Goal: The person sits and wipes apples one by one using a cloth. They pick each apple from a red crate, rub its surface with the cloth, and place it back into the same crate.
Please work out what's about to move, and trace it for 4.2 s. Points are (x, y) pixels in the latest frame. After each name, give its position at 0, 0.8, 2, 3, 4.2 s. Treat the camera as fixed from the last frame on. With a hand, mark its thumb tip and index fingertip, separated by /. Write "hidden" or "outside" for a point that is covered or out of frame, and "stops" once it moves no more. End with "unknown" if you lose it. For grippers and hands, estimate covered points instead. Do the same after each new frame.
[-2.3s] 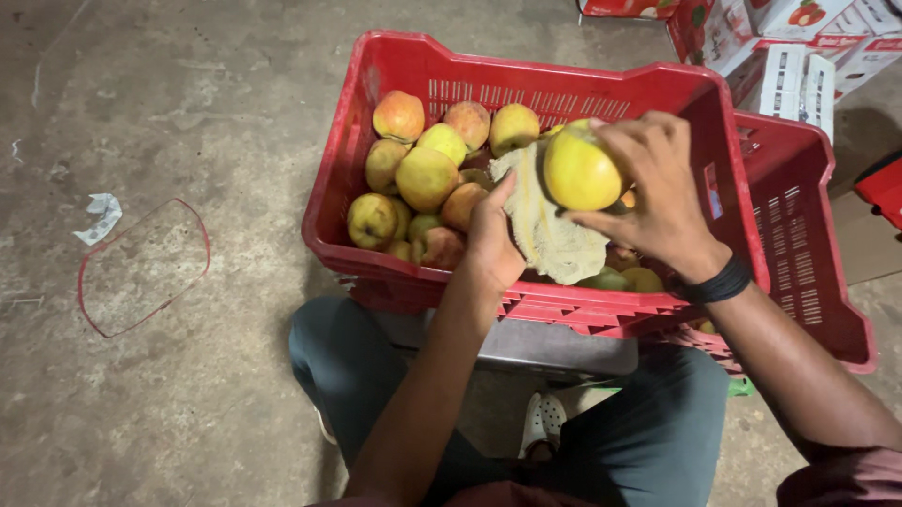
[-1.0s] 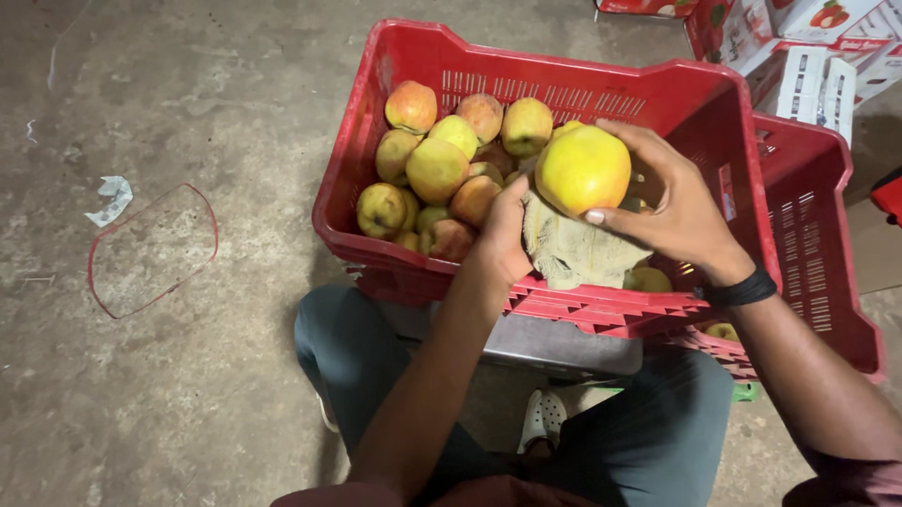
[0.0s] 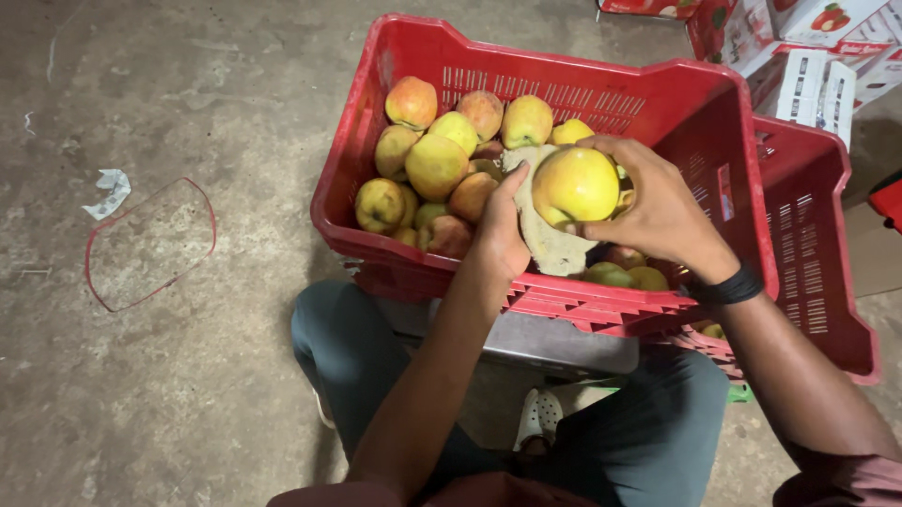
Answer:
beige wiping cloth: (545, 232) (545, 236) (539, 230) (536, 222) (559, 247)
left hand: (524, 165)/(557, 162) (517, 161)/(550, 155) (494, 160)/(532, 146) (501, 167)/(535, 159) (514, 166)/(546, 158)
right hand: (575, 227)/(585, 142) (571, 232)/(570, 153) (571, 228)/(599, 131) (578, 242)/(567, 158) (573, 227)/(585, 146)

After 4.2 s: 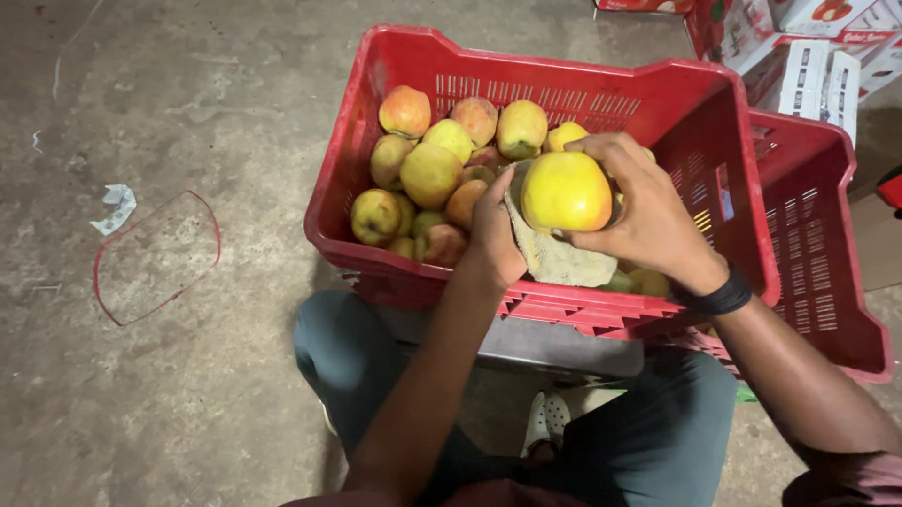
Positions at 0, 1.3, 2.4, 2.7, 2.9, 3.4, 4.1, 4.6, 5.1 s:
beige wiping cloth: (555, 251) (547, 245) (542, 239) (558, 204) (553, 204) (551, 205) stops
large yellow apple: (567, 193) (569, 198) (575, 196) (645, 153) (743, 133) (781, 236) hidden hidden hidden
yellow apple with orange blush: (567, 138) (567, 138) (567, 138) (567, 138) (567, 138) (567, 138) (567, 138) (575, 140) (587, 134)
right hand: (565, 231)/(574, 150) (564, 238)/(572, 144) (584, 242)/(586, 158) (640, 189)/(675, 111) (718, 176)/(793, 121) (764, 244)/(795, 223) (864, 147)/(870, 144) (588, 180)/(567, 112) (583, 169)/(585, 111)

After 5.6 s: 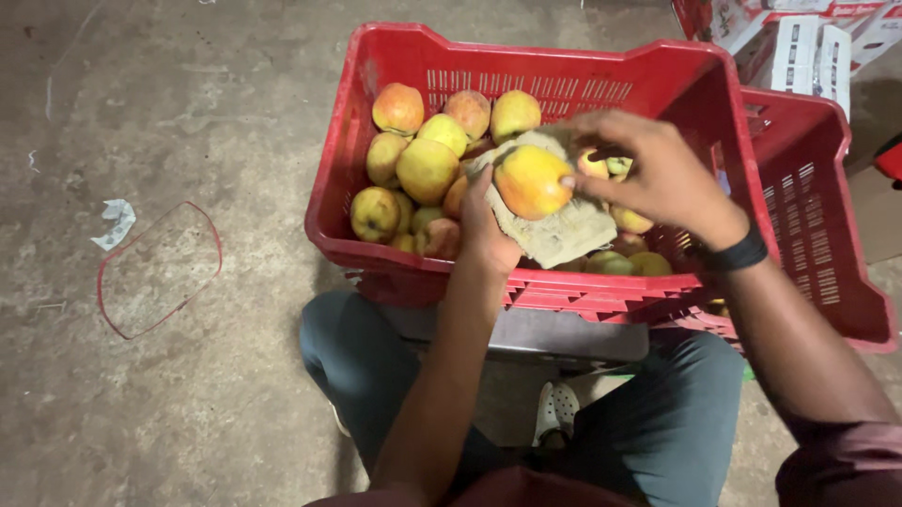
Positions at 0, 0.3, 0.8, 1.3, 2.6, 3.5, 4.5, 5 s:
beige wiping cloth: (554, 228) (529, 225) (540, 220) (543, 227) (543, 225) (536, 226) (542, 150) (545, 236)
yellow apple with orange blush: (534, 182) (536, 175) (546, 172) (541, 184) (541, 182) (547, 180) (549, 202) (547, 190)
right hand: (568, 191)/(563, 130) (535, 222)/(544, 137) (557, 177)/(553, 129) (558, 173)/(557, 141) (559, 179)/(557, 134) (547, 222)/(549, 146) (564, 184)/(552, 167) (560, 216)/(561, 163)

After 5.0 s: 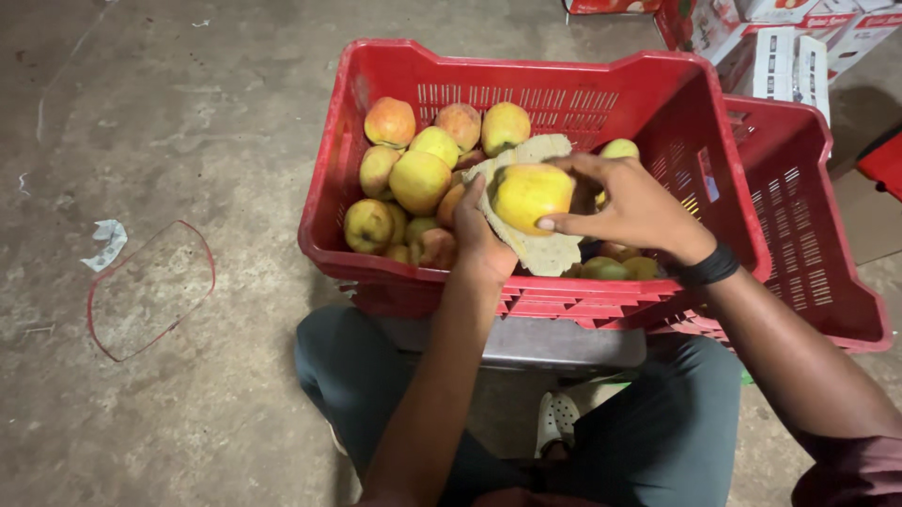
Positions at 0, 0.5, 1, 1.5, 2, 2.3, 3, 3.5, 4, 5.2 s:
beige wiping cloth: (538, 244) (527, 228) (525, 173) (538, 247) (532, 250) (539, 242) (531, 239) (528, 169) (542, 254) (539, 240)
yellow apple with orange blush: (533, 197) (543, 181) (543, 219) (538, 200) (549, 213) (540, 185) (540, 193) (544, 215) (543, 203) (534, 186)
right hand: (550, 222)/(549, 171) (537, 221)/(550, 138) (544, 216)/(555, 201) (539, 236)/(532, 158) (552, 206)/(547, 173) (543, 224)/(553, 143) (543, 223)/(537, 152) (559, 189)/(549, 158) (546, 241)/(538, 166) (550, 217)/(551, 149)

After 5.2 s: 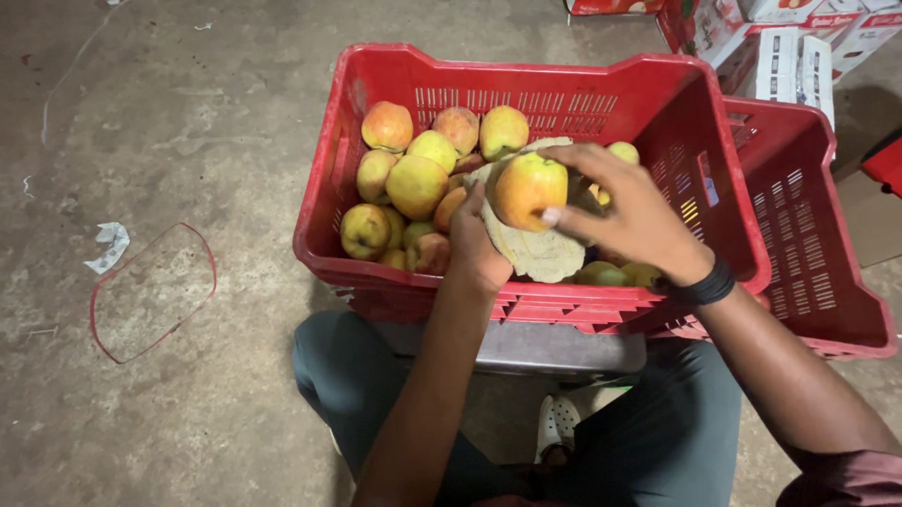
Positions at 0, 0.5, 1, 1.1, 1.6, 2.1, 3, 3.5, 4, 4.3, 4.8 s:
beige wiping cloth: (537, 245) (539, 162) (530, 171) (535, 165) (538, 249) (524, 228) (522, 226) (518, 226) (523, 224) (529, 219) (509, 153)
yellow apple with orange blush: (531, 192) (526, 231) (539, 227) (538, 218) (535, 200) (529, 177) (525, 177) (526, 183) (532, 186) (524, 174) (526, 198)
left hand: (481, 183)/(518, 167) (477, 181)/(516, 173) (476, 177)/(513, 165) (478, 174)/(514, 162) (475, 171)/(514, 159) (464, 171)/(503, 152) (462, 161)/(496, 142) (464, 152)/(503, 132) (464, 164)/(503, 139) (466, 163)/(503, 143) (462, 166)/(499, 148)
right hand: (546, 223)/(547, 155) (551, 224)/(532, 184) (544, 246)/(530, 191) (546, 222)/(537, 187) (527, 234)/(528, 173) (546, 227)/(537, 147) (539, 211)/(529, 144) (537, 213)/(526, 152) (540, 225)/(527, 160) (546, 175)/(548, 136) (544, 238)/(521, 162)

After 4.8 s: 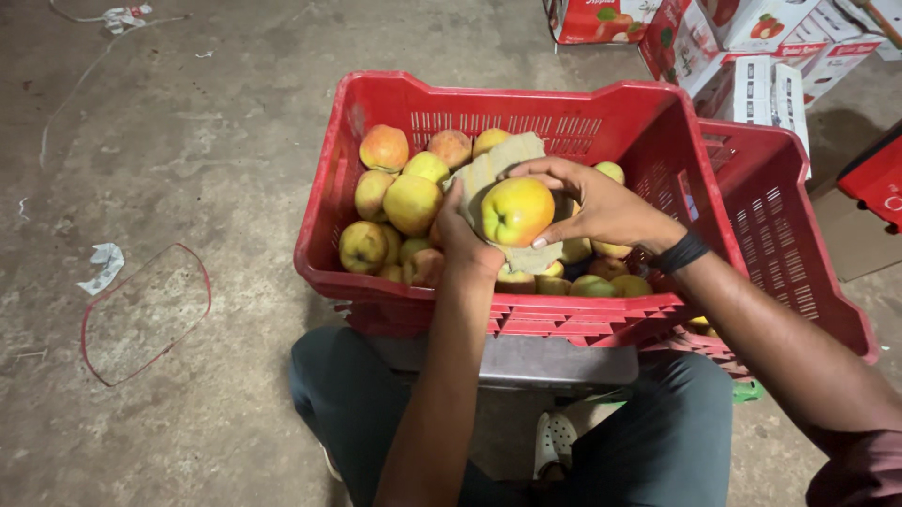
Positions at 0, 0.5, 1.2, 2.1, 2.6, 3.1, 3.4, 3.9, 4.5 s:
beige wiping cloth: (500, 169) (503, 204) (512, 229) (527, 243) (524, 228) (531, 250) (533, 248) (530, 224) (531, 246)
yellow apple with orange blush: (517, 211) (539, 155) (516, 180) (525, 199) (535, 177) (520, 201) (530, 203) (528, 170) (529, 200)
left hand: (456, 181)/(490, 164) (449, 182)/(479, 155) (462, 177)/(492, 154) (471, 186)/(504, 171) (472, 183)/(504, 164) (478, 184)/(509, 174) stops
right hand: (535, 248)/(512, 177) (538, 196)/(554, 126) (526, 215)/(526, 143) (538, 217)/(537, 133) (538, 206)/(545, 124) (530, 228)/(539, 172) (561, 175)/(578, 189) (541, 205)/(545, 139) (547, 235)/(535, 167)

